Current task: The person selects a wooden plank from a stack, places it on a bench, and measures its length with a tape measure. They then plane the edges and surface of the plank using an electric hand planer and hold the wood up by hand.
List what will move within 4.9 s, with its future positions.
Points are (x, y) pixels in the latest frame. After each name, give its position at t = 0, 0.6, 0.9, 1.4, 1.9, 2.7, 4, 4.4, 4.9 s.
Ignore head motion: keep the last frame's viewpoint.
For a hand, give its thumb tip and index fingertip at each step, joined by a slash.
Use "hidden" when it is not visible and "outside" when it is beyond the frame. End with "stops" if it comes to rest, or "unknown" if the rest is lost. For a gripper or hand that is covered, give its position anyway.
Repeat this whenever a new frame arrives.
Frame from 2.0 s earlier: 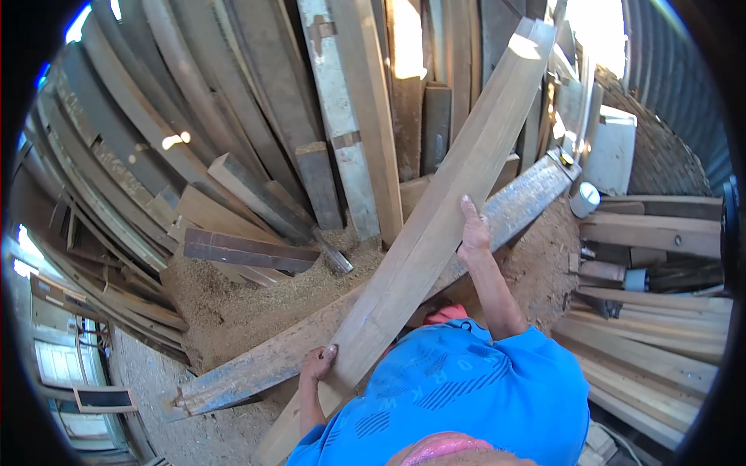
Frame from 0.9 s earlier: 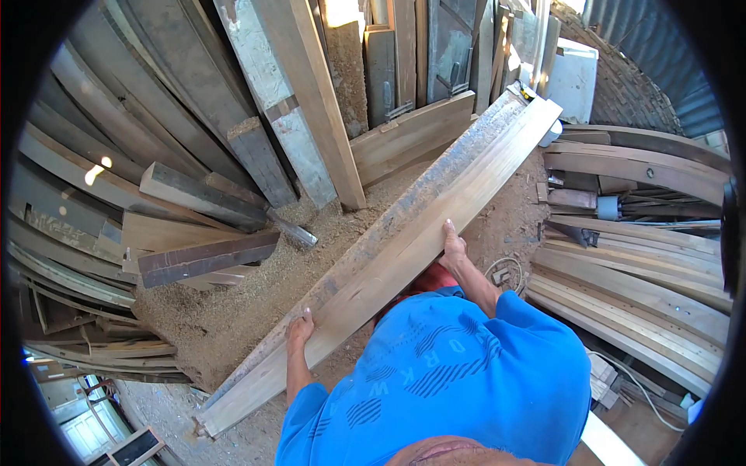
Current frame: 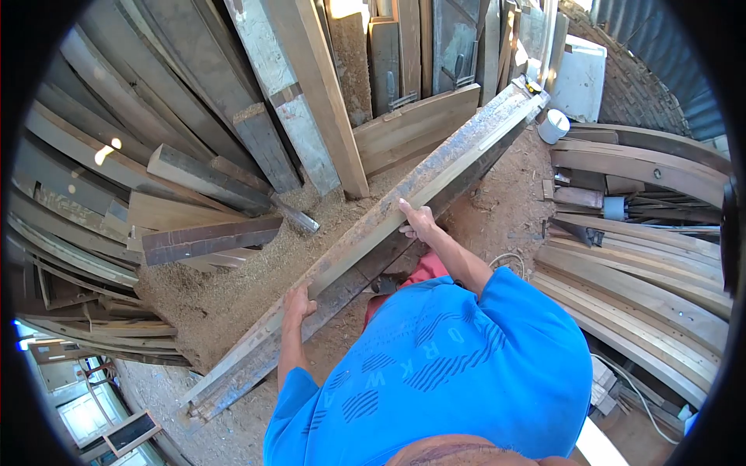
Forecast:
long pale wooden plank: (364, 242) (417, 195) (448, 174) (466, 147) (476, 142) (455, 175) (539, 179) (621, 123) (680, 95)
left hand: (314, 305)/(308, 283) (386, 239)/(368, 224) (446, 190)/(430, 173) (483, 143)/(469, 147) (509, 122)/(495, 124) (506, 114)/(500, 146) (572, 148)/(558, 149) (614, 123)/(595, 115) (676, 117)/(667, 97)
right hand: (400, 202)/(406, 216) (470, 209)/(472, 219) (540, 202)/(537, 213) (546, 140)/(548, 145) (541, 91)/(544, 98) (509, 109)/(506, 118) (571, 125)/(567, 134) (629, 91)/(610, 96) (682, 95)/(677, 79)

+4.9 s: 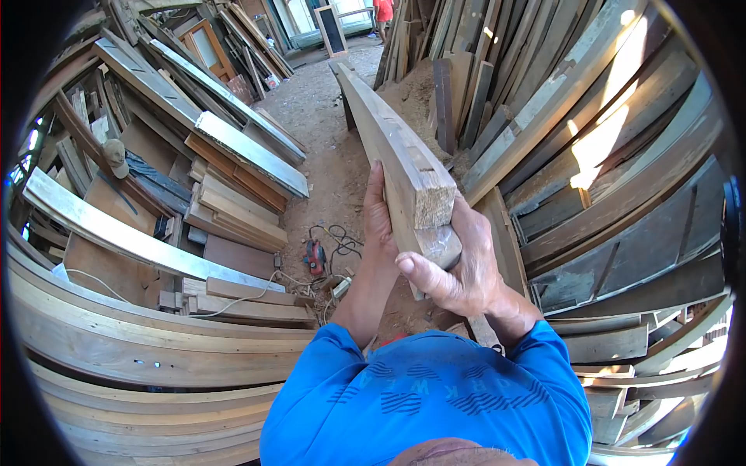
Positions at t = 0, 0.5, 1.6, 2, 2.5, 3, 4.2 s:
long pale wooden plank: (396, 157) (383, 148) (372, 174) (377, 191) (386, 238) (410, 224) (376, 140)
left hand: (374, 163)/(406, 159) (357, 148)/(395, 134) (342, 177)/(369, 162) (373, 251)/(392, 247) (404, 326)/(403, 329) (437, 308)/(433, 309) (353, 150)/(383, 138)
right hand: (404, 266)/(429, 166) (382, 240)/(403, 139) (418, 282)/(433, 180) (419, 255)/(404, 263) (414, 334)/(421, 337) (450, 296)/(442, 307) (416, 167)/(379, 175)

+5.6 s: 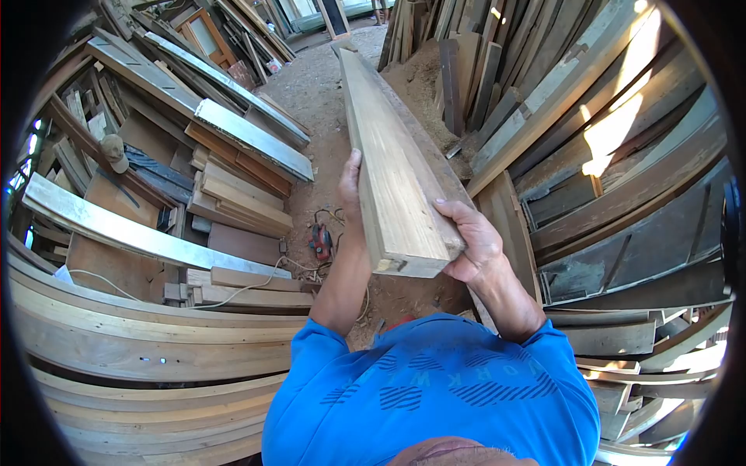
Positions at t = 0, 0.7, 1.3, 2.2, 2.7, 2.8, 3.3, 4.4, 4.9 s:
long pale wooden plank: (394, 163) (440, 105) (446, 117) (419, 209) (449, 210) (450, 212) (455, 208) (412, 148) (426, 167)
left hand: (354, 151)/(392, 146) (354, 98)/(408, 70) (362, 100)/(411, 67) (437, 263)/(430, 264) (471, 274)/(465, 273) (462, 289)/(460, 289) (371, 347)/(371, 349) (345, 253)/(343, 258) (316, 226)/(312, 231)
right hand: (439, 200)/(415, 204) (563, 137)/(509, 101) (566, 144)/(512, 101) (460, 295)/(468, 295) (490, 294)/(505, 277) (484, 303)/(501, 282) (469, 309)/(494, 287) (403, 170)/(413, 168) (394, 144)/(395, 126)

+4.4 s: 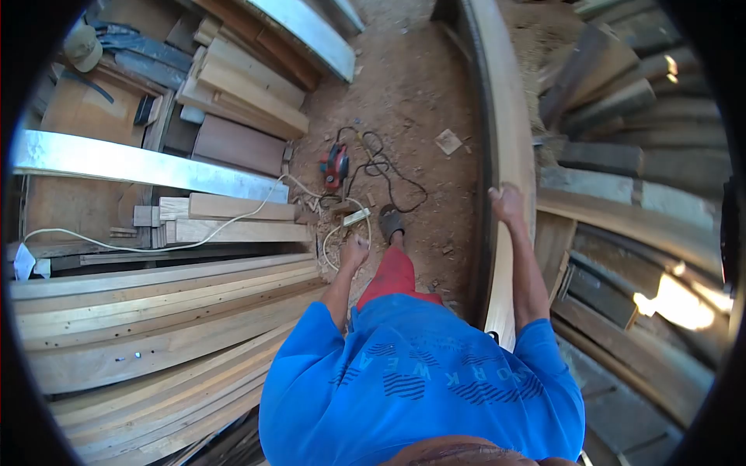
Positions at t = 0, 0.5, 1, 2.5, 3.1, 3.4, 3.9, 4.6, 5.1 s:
long pale wooden plank: (509, 146) (509, 174) stops
red electric hand planer with cord: (336, 167) (336, 167) (336, 163) (421, 192) (549, 313) (533, 318) (517, 288) (517, 116) (521, 270)
left hand: (366, 242)/(361, 245) (337, 164)/(329, 166) (336, 171)/(327, 169) (421, 208)/(441, 203) (456, 360)/(466, 356) (405, 318)/(403, 312) (390, 305)/(388, 303) (431, 250)/(425, 251) (416, 303)/(414, 294)
right hand: (491, 188)/(502, 188) (488, 122)/(502, 101) (486, 120)/(498, 99) (420, 222)/(427, 205) (543, 335)/(556, 319) (537, 312)/(529, 318) (518, 297)/(511, 299) (523, 97)/(517, 115) (521, 280)/(522, 265)

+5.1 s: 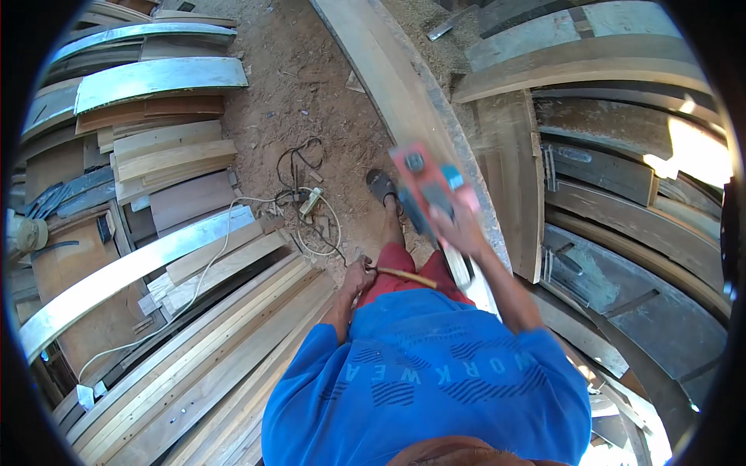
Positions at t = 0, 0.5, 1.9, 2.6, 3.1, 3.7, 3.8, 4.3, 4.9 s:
red electric hand planer with cord: (432, 198) (394, 126) (415, 120) (335, 10) (440, 174) (404, 79) (386, 56) (442, 225) (357, 54)
left hand: (372, 268)/(368, 259) (360, 200)/(359, 204) (399, 189)/(408, 189) (367, 166)/(370, 164) (383, 132)/(390, 126) (378, 136)/(380, 133) (377, 138)/(379, 136) (373, 149)/(386, 150) (361, 147)/(371, 149)
right hand: (432, 214)/(435, 189) (396, 137)/(403, 146) (417, 147)/(422, 140) outside/(333, 4) (445, 197)/(449, 175) (392, 66)/(398, 69) (373, 34)/(375, 47) (448, 257)/(452, 229) (353, 52)/(361, 66)

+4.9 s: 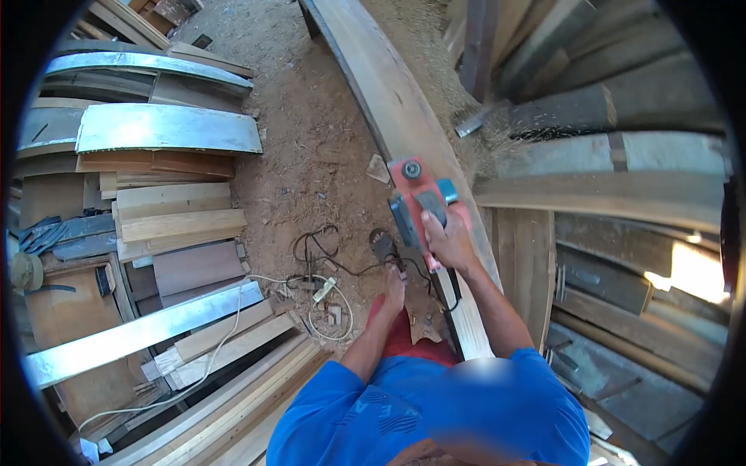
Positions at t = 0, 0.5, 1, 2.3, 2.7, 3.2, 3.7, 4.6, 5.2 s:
red electric hand planer with cord: (428, 212) (339, 36) (382, 100) (367, 46) (401, 146) (326, 18) (355, 46) (356, 28) (465, 265)
left hand: (394, 267)/(402, 266) (439, 239)/(409, 221) (423, 251)/(409, 232) (347, 235)/(343, 233) (362, 225)/(359, 226) (339, 231)/(337, 233) (336, 240)/(336, 244) (328, 245)/(327, 248) (358, 308)/(357, 306)
right hand: (426, 213)/(429, 225) (330, 15)/(339, 31) (377, 84)/(383, 102) (360, 29)/(365, 41) (401, 164)/(407, 164) (324, 3)/(331, 18) (355, 39)/(364, 52) (351, 12)/(359, 24) (466, 285)/(467, 271)

